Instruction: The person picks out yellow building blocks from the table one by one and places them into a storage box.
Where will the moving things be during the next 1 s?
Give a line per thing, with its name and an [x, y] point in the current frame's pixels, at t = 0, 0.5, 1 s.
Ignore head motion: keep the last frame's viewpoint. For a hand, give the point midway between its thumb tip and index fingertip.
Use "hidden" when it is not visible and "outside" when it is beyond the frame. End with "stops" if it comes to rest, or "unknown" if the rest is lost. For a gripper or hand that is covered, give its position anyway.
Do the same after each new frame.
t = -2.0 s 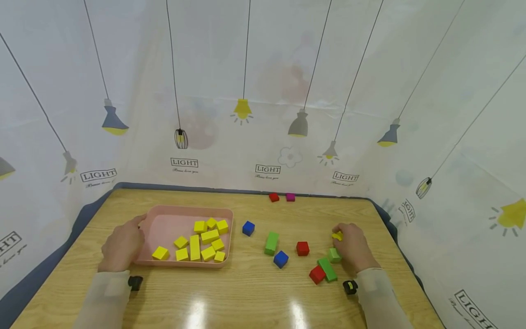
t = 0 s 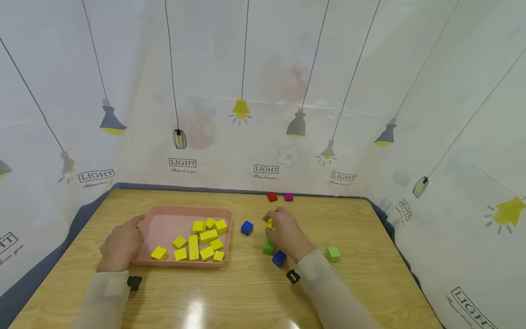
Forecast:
small yellow building block: [269, 223] [228, 219] [191, 223]
right hand: [265, 223] [227, 219] [192, 224]

